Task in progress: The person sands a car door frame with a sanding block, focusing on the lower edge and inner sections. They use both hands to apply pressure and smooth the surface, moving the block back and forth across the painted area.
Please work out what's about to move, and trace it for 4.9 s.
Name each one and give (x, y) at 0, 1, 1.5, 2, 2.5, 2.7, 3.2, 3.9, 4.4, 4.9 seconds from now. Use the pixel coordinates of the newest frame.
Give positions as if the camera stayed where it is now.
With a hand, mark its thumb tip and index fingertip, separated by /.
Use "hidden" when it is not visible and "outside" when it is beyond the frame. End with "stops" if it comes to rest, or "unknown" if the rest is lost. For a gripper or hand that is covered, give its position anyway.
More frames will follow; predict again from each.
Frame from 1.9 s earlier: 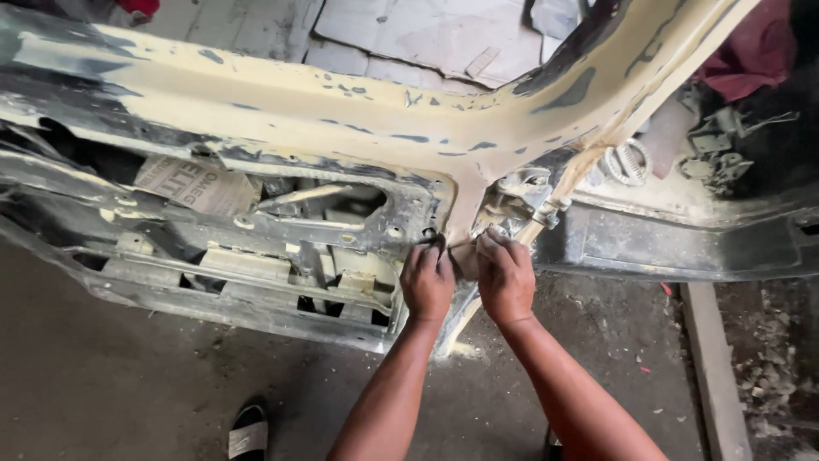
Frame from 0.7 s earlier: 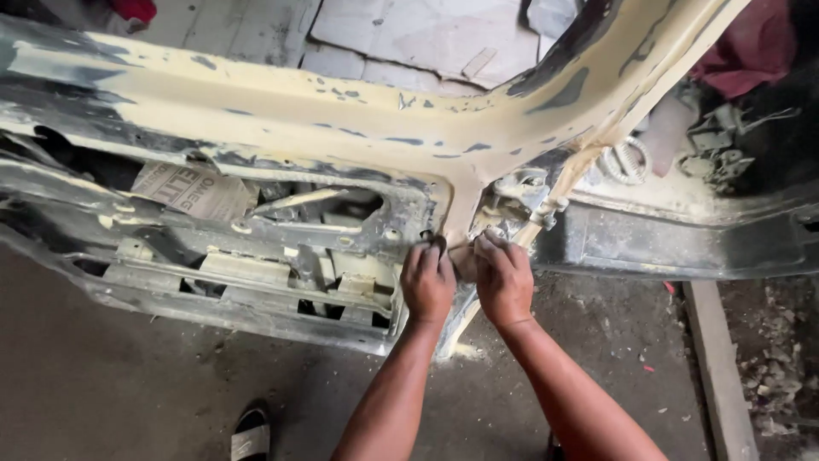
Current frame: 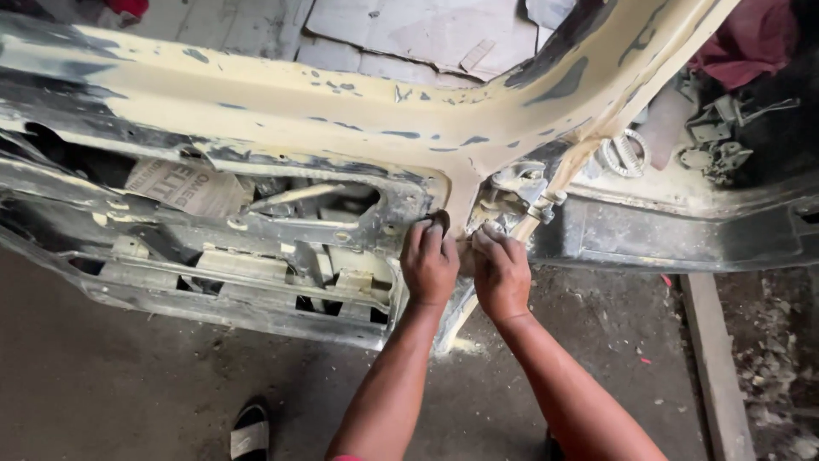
folded sandpaper piece: (439, 220) (438, 240) (424, 252) (440, 213) (440, 217) (435, 232) (437, 223) (437, 234) (437, 238) (441, 217)
left hand: (444, 235)/(441, 224) (441, 249)/(438, 241) (433, 251)/(425, 251) (445, 235)/(440, 219) (444, 232)/(442, 216) (441, 242)/(438, 225) (440, 244)/(436, 229) (441, 242)/(438, 227) (440, 249)/(436, 235) (445, 233)/(442, 219)

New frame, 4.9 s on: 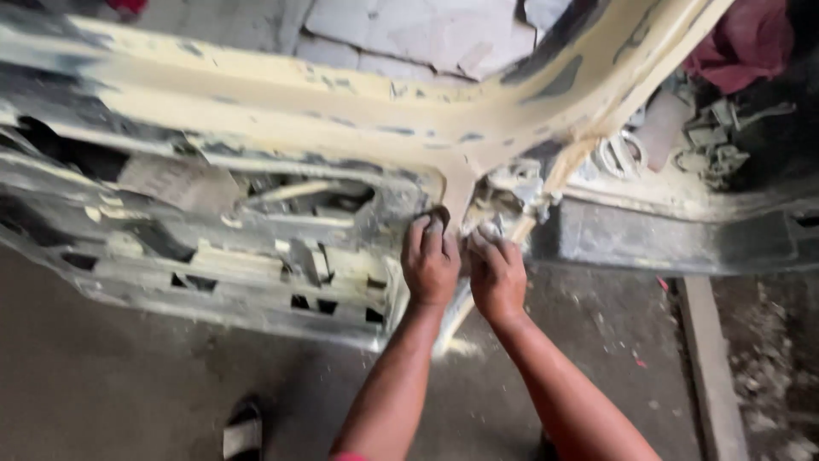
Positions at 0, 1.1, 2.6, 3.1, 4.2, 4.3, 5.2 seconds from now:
folded sandpaper piece: (439, 215) (438, 221) (437, 227) (407, 313) (406, 249) (416, 244) (439, 223)
dusty gray rag: (476, 242) (473, 245) (468, 244) (452, 185) (445, 324) (451, 313) (464, 250)
left hand: (443, 232)/(439, 217) (439, 235)/(437, 222) (436, 241)/(435, 229) (413, 307)/(412, 304) (406, 255)/(404, 249) (419, 246)/(416, 239) (439, 225)/(430, 229)
right hand: (475, 246)/(475, 233) (473, 248)/(474, 232) (476, 247)/(475, 233) (470, 186)/(471, 173) (452, 313)/(441, 308) (459, 301)/(454, 291) (478, 247)/(475, 227)

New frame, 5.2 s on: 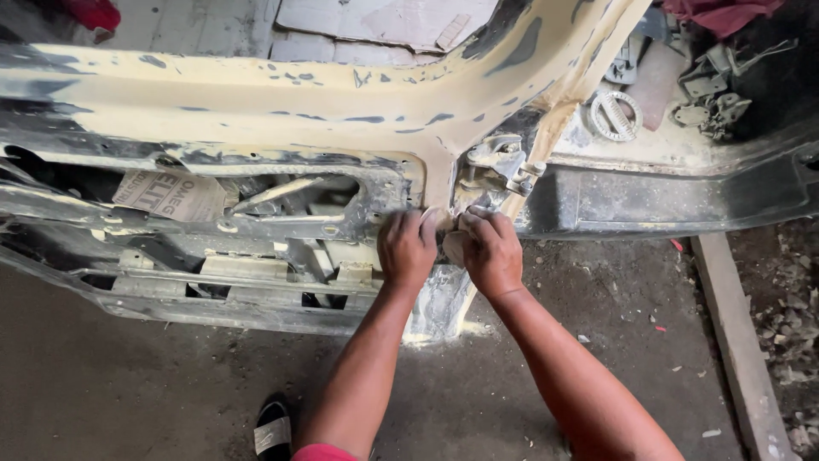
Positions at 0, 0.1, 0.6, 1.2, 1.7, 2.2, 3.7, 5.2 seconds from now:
folded sandpaper piece: (433, 218) (432, 211) (426, 220) (428, 244) (431, 216) (433, 218) stops
left hand: (433, 219)/(424, 224) (430, 222)/(421, 227) (434, 212)/(427, 217) (434, 248)/(426, 247) (432, 217)/(418, 226) (436, 214)/(420, 224) (431, 220)/(424, 227) (440, 225)/(426, 233)

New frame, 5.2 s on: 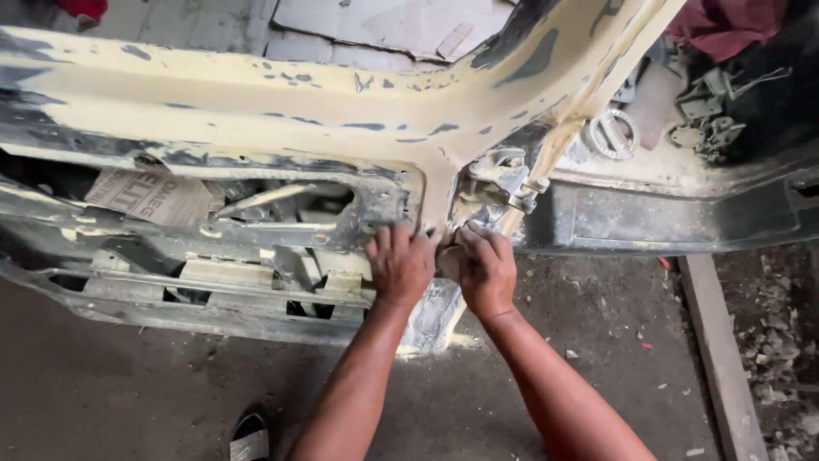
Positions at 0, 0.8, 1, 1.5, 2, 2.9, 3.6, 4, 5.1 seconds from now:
folded sandpaper piece: (431, 236) (431, 240) (424, 211) (428, 238) (428, 209) (436, 227) (441, 236) (444, 231) (448, 243)
left hand: (437, 237)/(423, 244) (428, 239)/(419, 246) (430, 220)/(419, 232) (427, 240)/(417, 246) (423, 226)/(418, 235) (440, 228)/(425, 228) (442, 237)/(430, 242) (444, 230)/(435, 230) (449, 243)/(434, 249)

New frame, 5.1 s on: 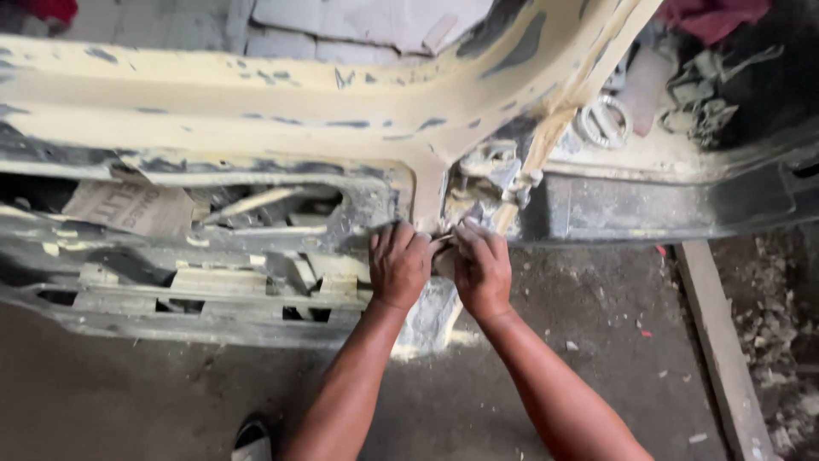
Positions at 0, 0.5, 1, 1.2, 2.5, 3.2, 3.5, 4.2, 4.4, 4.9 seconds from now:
folded sandpaper piece: (438, 241) (435, 215) (430, 230) (426, 239) (427, 192) (432, 194) (432, 174) (438, 213) (441, 166) (432, 211)
left hand: (438, 241)/(423, 247) (440, 217)/(422, 222) (433, 230)/(414, 239) (425, 241)/(414, 246) (432, 191)/(415, 201) (434, 194)/(416, 202) (430, 180)/(413, 185) (443, 221)/(424, 222) (449, 168)/(423, 178) (433, 218)/(414, 220)

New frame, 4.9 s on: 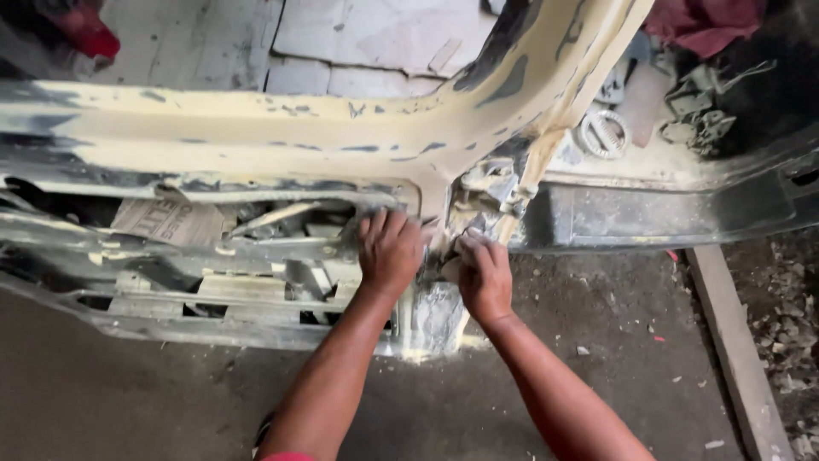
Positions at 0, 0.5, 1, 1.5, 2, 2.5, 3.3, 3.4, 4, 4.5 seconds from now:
folded sandpaper piece: (429, 227) (424, 195) (428, 216) (409, 201) (367, 292) (364, 288) (292, 295) (269, 282) (211, 177) (207, 119)
dusty gray rag: (456, 264) (451, 260) (454, 263) (444, 246) (431, 249) (420, 267) (316, 152) (406, 135) (257, 88) (282, 105)
left hand: (430, 233)/(412, 235) (431, 195)/(410, 202) (426, 223)/(415, 224) (408, 214)/(393, 220) (372, 298)/(358, 298) (369, 286)/(357, 282) (290, 301)/(285, 293) (276, 281)/(271, 278) (220, 179)/(218, 178) (218, 108)/(218, 97)
right hand: (470, 261)/(464, 239) (468, 265)/(462, 241) (466, 263)/(462, 242) (460, 257)/(454, 238) (425, 278)/(416, 269) (417, 293)/(411, 287) (307, 184)/(298, 135) (440, 127)/(429, 89) (277, 128)/(231, 76) (316, 146)/(259, 87)

